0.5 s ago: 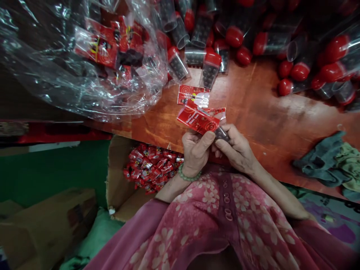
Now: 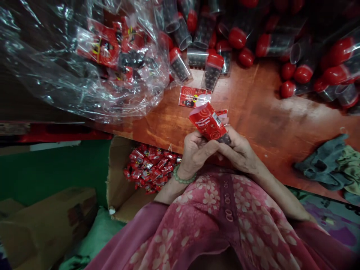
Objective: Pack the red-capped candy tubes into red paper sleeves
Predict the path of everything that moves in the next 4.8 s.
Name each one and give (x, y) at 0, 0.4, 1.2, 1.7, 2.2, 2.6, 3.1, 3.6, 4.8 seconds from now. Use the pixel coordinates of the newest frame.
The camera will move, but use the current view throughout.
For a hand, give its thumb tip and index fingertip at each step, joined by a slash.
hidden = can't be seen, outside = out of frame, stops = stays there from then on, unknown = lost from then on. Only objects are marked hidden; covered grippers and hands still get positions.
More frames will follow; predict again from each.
red-capped candy tube: (221, 135) (215, 138) (217, 133) (208, 141) hidden hidden hidden hidden hidden
red printed sleeve: (207, 122) (207, 122) (213, 130) (206, 140) hidden hidden hidden hidden hidden
red printed sleeve: (221, 117) (221, 117) (221, 117) (221, 117) (221, 117) (221, 117) (214, 121) (215, 120) (221, 135)
red-capped candy tube: (246, 58) (246, 58) (246, 58) (246, 58) (246, 58) (246, 58) (244, 58) (254, 77) (237, 137)
left hand: (217, 139)/(221, 137) (217, 131)/(222, 133) (218, 139)/(225, 149) (215, 150)/(216, 166) (147, 180)/(143, 171) (212, 140)/(214, 123) (212, 125)/(216, 126) (213, 124)/(214, 126) (220, 139)/(218, 139)
right hand: (215, 146)/(213, 142) (217, 149)/(218, 137) (224, 144)/(230, 137) (215, 151)/(223, 144) (223, 134)/(219, 122) (226, 129)/(219, 127) (246, 69)/(240, 63) (248, 97)/(238, 84) (241, 145)/(226, 134)

